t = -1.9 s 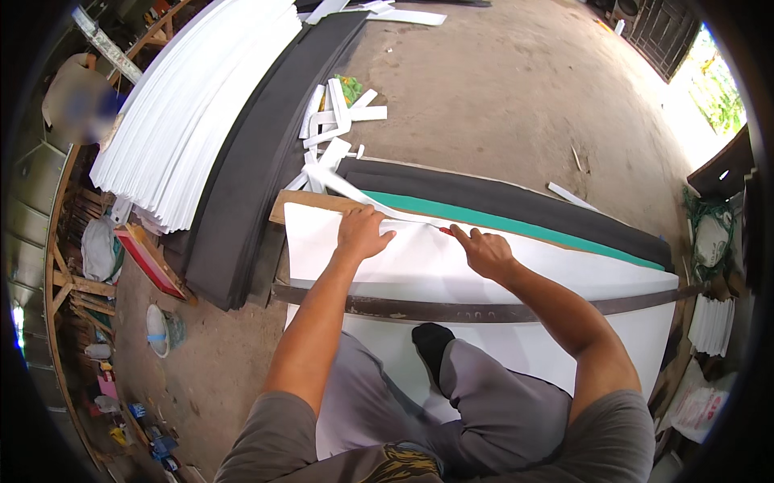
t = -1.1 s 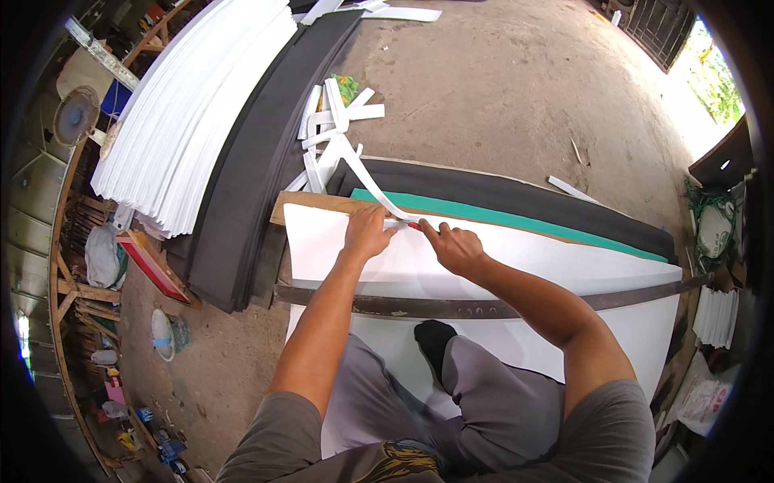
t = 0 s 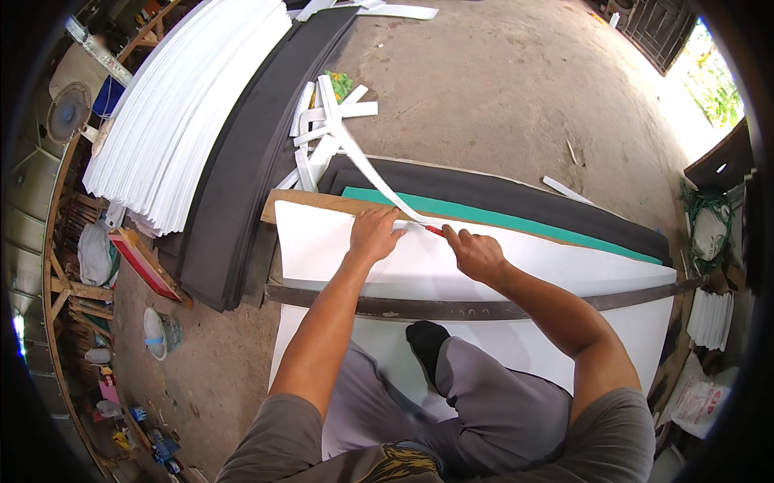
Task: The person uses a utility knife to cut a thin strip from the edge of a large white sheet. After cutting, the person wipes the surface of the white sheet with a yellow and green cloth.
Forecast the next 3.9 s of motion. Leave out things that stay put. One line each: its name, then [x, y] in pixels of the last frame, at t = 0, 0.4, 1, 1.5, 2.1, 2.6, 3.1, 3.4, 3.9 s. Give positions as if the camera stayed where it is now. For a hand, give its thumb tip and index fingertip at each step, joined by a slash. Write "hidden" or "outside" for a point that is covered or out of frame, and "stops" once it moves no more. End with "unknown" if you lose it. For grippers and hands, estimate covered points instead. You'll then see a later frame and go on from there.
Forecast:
red utility knife: [434, 229] [430, 228] [487, 234] [488, 221] [464, 231] [450, 236] [478, 237] [474, 239] [448, 232]
thin white strip: [370, 173] [371, 165] [381, 196] [399, 194] [390, 202] [400, 190] [400, 180] [395, 195] [408, 184]
left hand: [402, 231]/[397, 209] [401, 231]/[397, 209] [408, 232]/[402, 217] [428, 234]/[420, 225] [427, 217]/[411, 232] [428, 215]/[414, 228] stops
right hand: [460, 248]/[450, 227] [454, 245]/[446, 225] [506, 247]/[498, 230] [496, 232]/[498, 224] [471, 240]/[470, 227] [469, 249]/[464, 233] [497, 253]/[491, 233] [499, 255]/[489, 236] [472, 249]/[465, 230]

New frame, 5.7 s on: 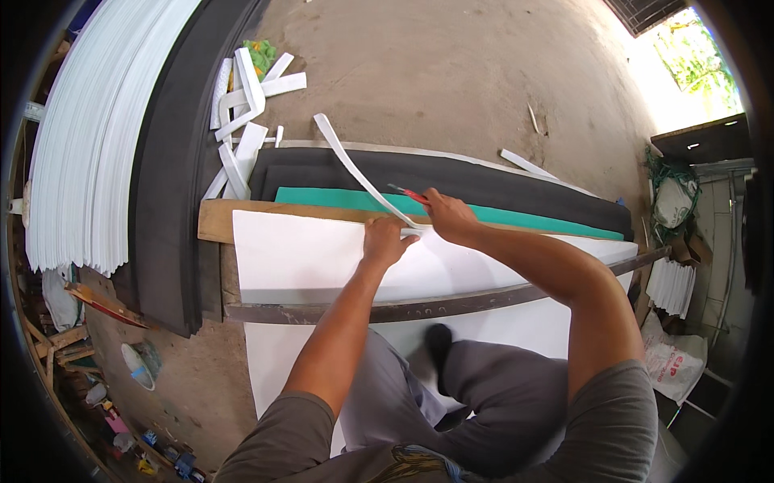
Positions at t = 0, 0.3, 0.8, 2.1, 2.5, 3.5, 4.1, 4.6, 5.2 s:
red utility knife: [415, 196] [379, 176] [440, 248] [455, 252] [433, 248] [464, 250] [454, 244] [489, 239] [469, 248]
thin white strip: [359, 176] [361, 176] [374, 204] [384, 203] [388, 200] [396, 204] [407, 197] [398, 205] [422, 207]
left hand: [416, 240]/[410, 229] [415, 239]/[407, 229] [403, 251]/[398, 231] [404, 249]/[404, 232] [402, 248]/[403, 229] [418, 250]/[414, 225] [421, 251]/[415, 221] [425, 251]/[418, 224] [439, 251]/[433, 226]
right hand: [426, 204]/[429, 200] [391, 189]/[392, 179] [464, 260]/[450, 241] [476, 268]/[467, 246] [457, 264]/[448, 243] [486, 264]/[477, 245] [472, 259]/[467, 238] [507, 253]/[499, 236] [491, 262]/[480, 245]

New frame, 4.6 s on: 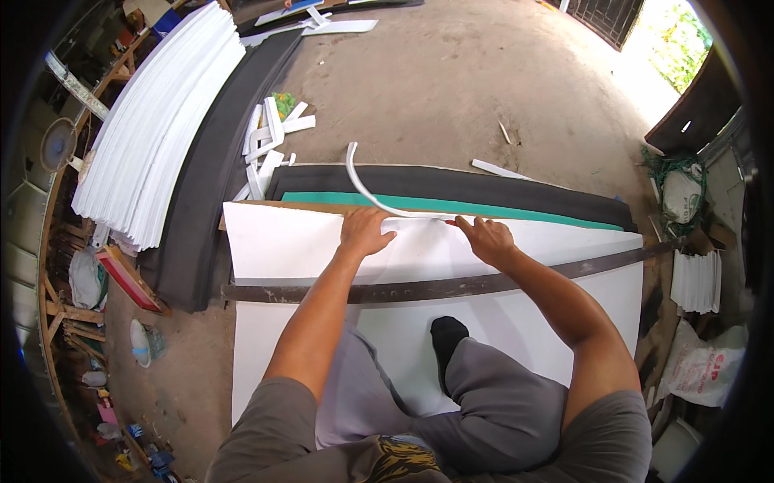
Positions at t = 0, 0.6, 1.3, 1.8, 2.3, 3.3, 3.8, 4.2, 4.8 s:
red utility knife: [451, 222] [427, 226] [447, 224] [440, 229] [444, 224] [466, 229] [453, 225] [502, 227] [473, 227]
thin white strip: [366, 194] [378, 188] [386, 188] [386, 190] [393, 188] [399, 186] [400, 182] [390, 196] [410, 179]
left hand: [392, 235]/[386, 213] [404, 235]/[398, 214] [405, 235]/[395, 208] [420, 242]/[412, 213] [421, 241]/[411, 209] [435, 241]/[428, 217] [436, 242]/[430, 214] [439, 242]/[431, 220] [451, 244]/[447, 215]
right hand: [471, 234]/[461, 219] [452, 240]/[437, 222] [467, 239]/[461, 222] [463, 245]/[452, 225] [466, 239]/[456, 221] [488, 243]/[476, 226] [475, 238]/[467, 225] [518, 239]/[511, 227] [492, 240]/[483, 225]

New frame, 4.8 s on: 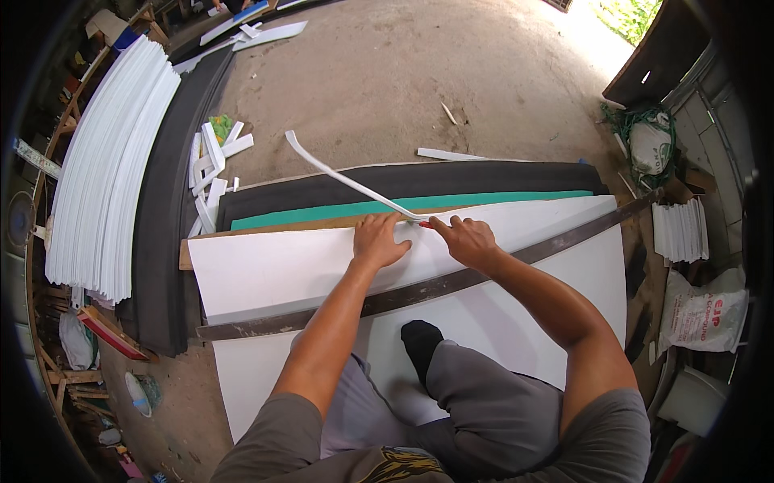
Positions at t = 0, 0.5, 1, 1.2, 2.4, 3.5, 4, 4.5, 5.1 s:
red utility knife: [426, 223] [453, 218] [458, 217] [447, 220] [456, 219] [445, 180] [402, 172] [435, 147] [438, 172]
thin white strip: [352, 184] [333, 206] [341, 205] [343, 199] [348, 202] [341, 205] stops
left hand: [406, 245]/[397, 214] [407, 245]/[397, 219] [423, 244]/[414, 216] [424, 245]/[415, 214] [427, 245]/[419, 211] [443, 238]/[424, 222] [448, 246]/[429, 232] [449, 236]/[433, 220] [438, 234]/[425, 225]
right hand: [449, 233]/[436, 219] [475, 229]/[470, 218] [483, 225]/[468, 212] [473, 228]/[458, 215] [477, 224]/[473, 216] [453, 190]/[453, 196] [407, 177]/[411, 188] [443, 156]/[446, 171] [452, 181]/[457, 184]

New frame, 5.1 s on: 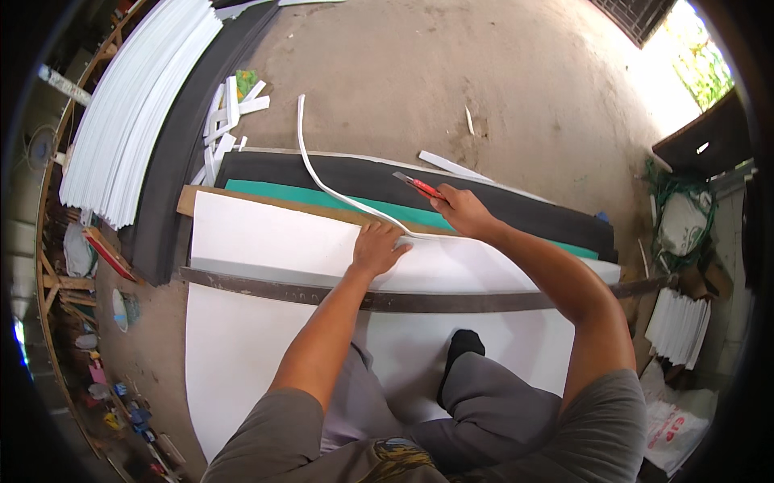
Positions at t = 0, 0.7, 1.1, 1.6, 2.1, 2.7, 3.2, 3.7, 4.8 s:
red utility knife: [423, 187] [431, 246] [445, 247] [468, 242] [454, 245] [486, 245] [463, 251] [457, 244] [479, 250]
thin white strip: [335, 194] [355, 176] [357, 182] [358, 192] [361, 186] [368, 198] [368, 186] [370, 180] [384, 177]
left hand: [409, 248]/[401, 234] [402, 241]/[403, 221] [401, 242]/[403, 222] [417, 257]/[417, 231] [422, 264]/[422, 229] [422, 259]/[421, 227] [439, 262]/[433, 233] [439, 263]/[433, 232] [453, 269]/[446, 236]
right hand: [433, 202]/[441, 205] [453, 261]/[455, 254] [464, 261]/[467, 257] [481, 256]/[485, 251] [471, 258]/[475, 258] [503, 259]/[505, 255] [486, 267]/[486, 261] [476, 258]/[479, 257] [497, 264]/[498, 260]

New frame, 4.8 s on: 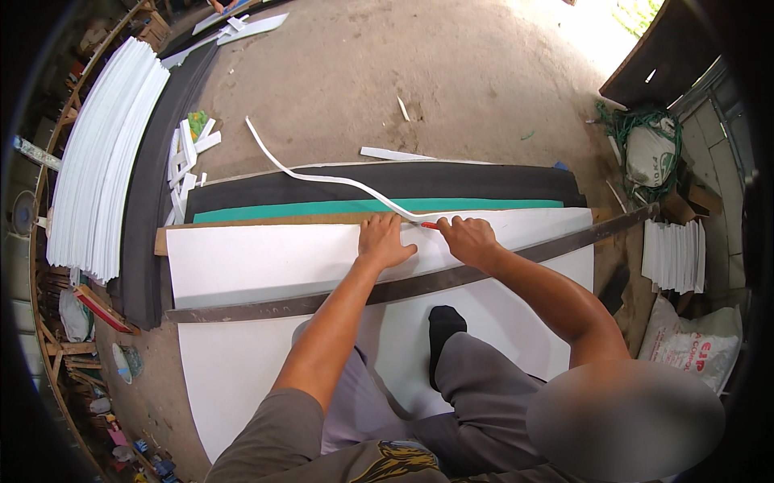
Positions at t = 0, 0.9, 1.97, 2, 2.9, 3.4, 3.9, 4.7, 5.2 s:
red utility knife: [431, 225] [472, 223] [498, 222] [498, 222] [466, 223] [508, 219] [481, 193] [491, 188] [502, 227]
thin white strip: [327, 179] [342, 176] [355, 187] [354, 181] [361, 150] [367, 188] [376, 169] [376, 169] [386, 143]
left hand: [411, 249]/[398, 220] [431, 252]/[420, 218] [441, 252]/[427, 216] [441, 252]/[428, 215] [448, 255]/[435, 211] [455, 251]/[440, 217] [476, 260]/[461, 225] [470, 247]/[462, 222] [468, 245]/[455, 215]
right hand: [453, 234]/[453, 229] [490, 236]/[491, 231] [520, 234]/[519, 228] [520, 234]/[519, 227] [491, 232]/[492, 230] [526, 228]/[527, 224] [491, 201]/[494, 198] [501, 198]/[499, 191] [520, 242]/[518, 234]

